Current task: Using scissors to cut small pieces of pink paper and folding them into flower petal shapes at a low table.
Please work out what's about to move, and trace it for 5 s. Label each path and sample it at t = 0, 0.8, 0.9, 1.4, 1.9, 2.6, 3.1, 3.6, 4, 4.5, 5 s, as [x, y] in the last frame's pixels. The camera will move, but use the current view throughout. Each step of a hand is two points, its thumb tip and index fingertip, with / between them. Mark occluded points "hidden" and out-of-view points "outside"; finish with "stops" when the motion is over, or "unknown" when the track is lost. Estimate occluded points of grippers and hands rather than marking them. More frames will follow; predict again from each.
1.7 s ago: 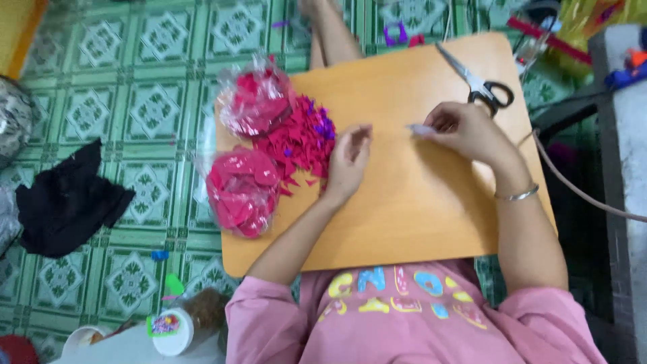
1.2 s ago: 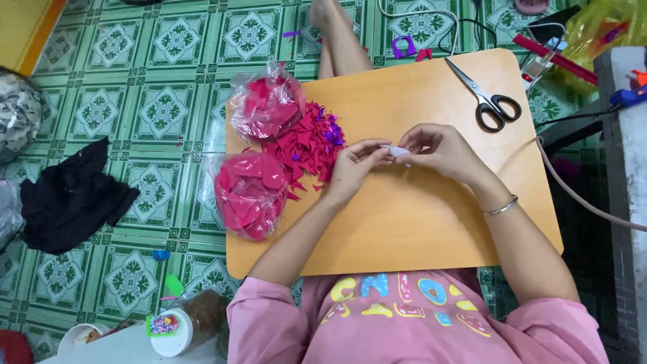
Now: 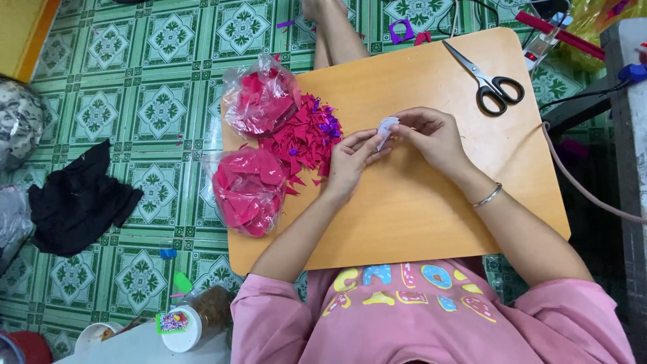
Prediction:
magenta paper strip: hidden hidden hidden outside outside [565, 182] [427, 229] [371, 137] [380, 129] [379, 133] [378, 138]
white and blue petal template: [385, 131] [385, 131] [386, 130] [394, 134] [404, 143] stops
white paper petal template: [388, 124] [386, 129] [388, 129] [397, 134] [407, 143] [407, 142] [406, 145] hidden hidden hidden hidden
left hand: [379, 137]/[379, 131] [387, 144]/[381, 134] [388, 146]/[378, 130] [387, 145]/[387, 130] [398, 152]/[398, 138] [397, 152]/[399, 137] [380, 144]/[391, 132] [372, 137]/[376, 125] [378, 144]/[375, 133] [376, 139]/[377, 133] [371, 134]/[367, 150]
right hand: [396, 130]/[397, 116] [392, 127]/[393, 118] [392, 126]/[394, 117] [412, 172]/[414, 126] outside outside [445, 263]/[433, 228] [374, 147]/[376, 134] [390, 120]/[385, 127] [387, 122]/[390, 124] [432, 109]/[421, 86]

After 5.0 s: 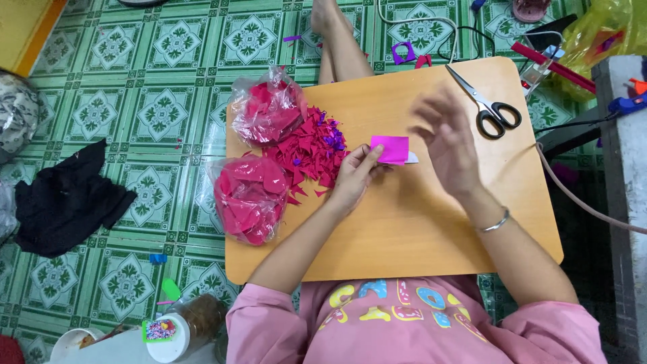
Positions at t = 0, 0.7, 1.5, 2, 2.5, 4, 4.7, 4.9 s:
magenta paper strip: [390, 150] [389, 152] [390, 148] [391, 149] [390, 150] [399, 148] [400, 160] [401, 160]
left hand: [380, 146]/[375, 161] [380, 148]/[380, 165] [378, 145]/[382, 151] [378, 147]/[382, 153] [381, 150]/[385, 157] [377, 153]/[379, 159] [401, 182]/[398, 164] [399, 180]/[399, 167]
right hand: [443, 125]/[433, 104] [389, 160]/[393, 135] [393, 158]/[396, 148] [394, 156]/[398, 150] [395, 160]/[398, 142] [409, 143]/[406, 117] [403, 135]/[401, 131] [405, 130]/[401, 134]

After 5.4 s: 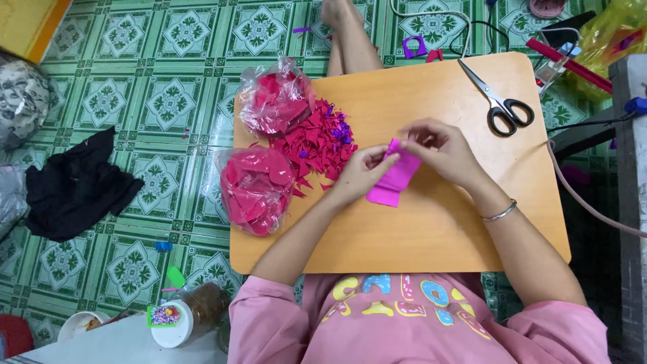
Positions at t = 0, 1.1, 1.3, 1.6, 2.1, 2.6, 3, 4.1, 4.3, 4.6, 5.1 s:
magenta paper strip: [395, 173] [389, 187] stops
left hand: [400, 161]/[404, 155] [391, 153]/[395, 144] [390, 153]/[395, 145] [390, 155]/[396, 146] [393, 156]/[396, 155] [402, 162]/[404, 160] [393, 163]/[394, 161] [384, 149]/[387, 151] [389, 149]/[390, 150] [388, 150]/[390, 150] [378, 146]/[381, 152]
right hand: [402, 144]/[403, 130] [408, 144]/[400, 142] [407, 143]/[404, 137] [407, 144]/[404, 137] [413, 145]/[408, 146] [410, 146]/[407, 149] [401, 156]/[399, 154] [395, 149]/[396, 139] [403, 139]/[407, 131] [411, 133]/[412, 121] [415, 131]/[416, 123]

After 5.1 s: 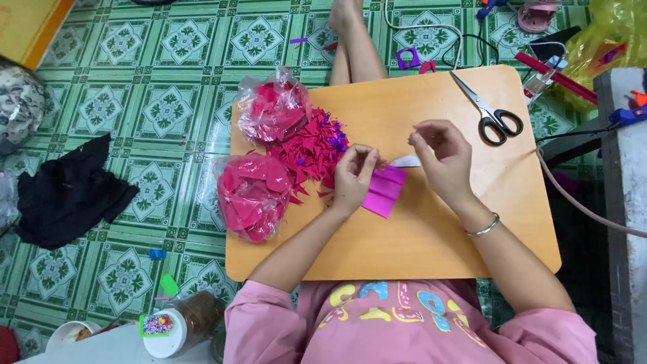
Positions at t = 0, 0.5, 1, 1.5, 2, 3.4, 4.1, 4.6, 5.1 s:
magenta paper strip: [384, 191] [384, 191] [384, 191] [384, 191] [384, 191] [401, 145] [404, 130] [389, 154] [402, 158]
left hand: [375, 152]/[378, 158] [379, 153]/[378, 146] [356, 137]/[361, 130] [372, 146]/[372, 138] [389, 167]/[396, 159] [374, 144]/[365, 124] [367, 140]/[360, 124] [349, 143]/[358, 148] [384, 155]/[379, 137]
right hand: [411, 137]/[413, 130] [425, 130]/[420, 123] [447, 116]/[441, 105] [445, 114]/[445, 106] [395, 152]/[384, 148] [403, 144]/[409, 134] [439, 121]/[438, 121] [427, 133]/[424, 154] [432, 135]/[426, 156]

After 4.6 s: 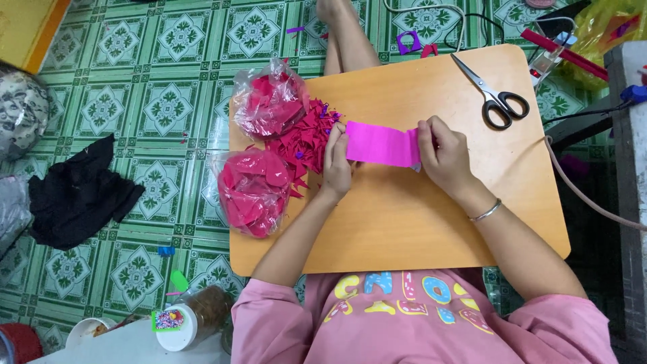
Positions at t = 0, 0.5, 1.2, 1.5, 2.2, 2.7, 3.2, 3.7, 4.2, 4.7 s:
magenta paper strip: [383, 145] [398, 148] [389, 139] [392, 134] [501, 98] [419, 194] [425, 177] [424, 180] [400, 214] [386, 173]
left hand: [345, 135]/[354, 139] [382, 145]/[377, 127] [338, 126]/[353, 122] [336, 124]/[342, 126] [312, 118]/[319, 125] [373, 171]/[403, 151] [418, 213]/[426, 225] [416, 205]/[411, 165] [404, 189]/[406, 193] [376, 148]/[379, 145]
right hand: [424, 121]/[422, 143] [429, 123]/[424, 145] [433, 110]/[434, 138] [449, 99]/[450, 136] [521, 67]/[511, 107] [416, 181]/[414, 172] [435, 122]/[439, 122] [409, 174]/[408, 167] [477, 271]/[441, 259] [468, 163]/[439, 184]

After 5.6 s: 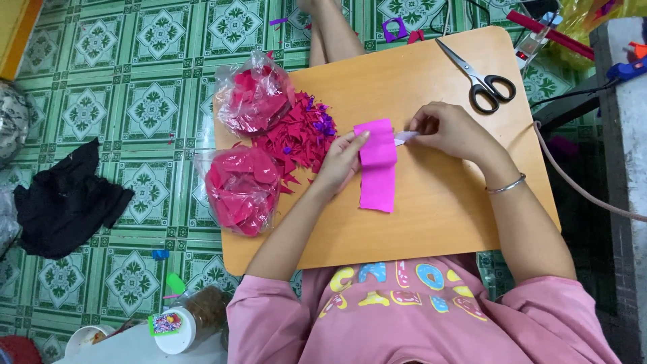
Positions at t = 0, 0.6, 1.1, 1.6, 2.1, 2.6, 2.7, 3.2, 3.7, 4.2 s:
white and blue petal template: [405, 135] [370, 125] [370, 128] [370, 130] [370, 130] [368, 130] [369, 130] [371, 128] [370, 131] hidden
right hand: [413, 143]/[414, 133] [382, 131]/[378, 132] [380, 129]/[379, 115] [379, 129]/[380, 117] [379, 129]/[380, 117] [380, 128]/[382, 117] [381, 128]/[382, 117] [383, 127]/[385, 116] [389, 134]/[385, 123] [389, 129]/[382, 128]

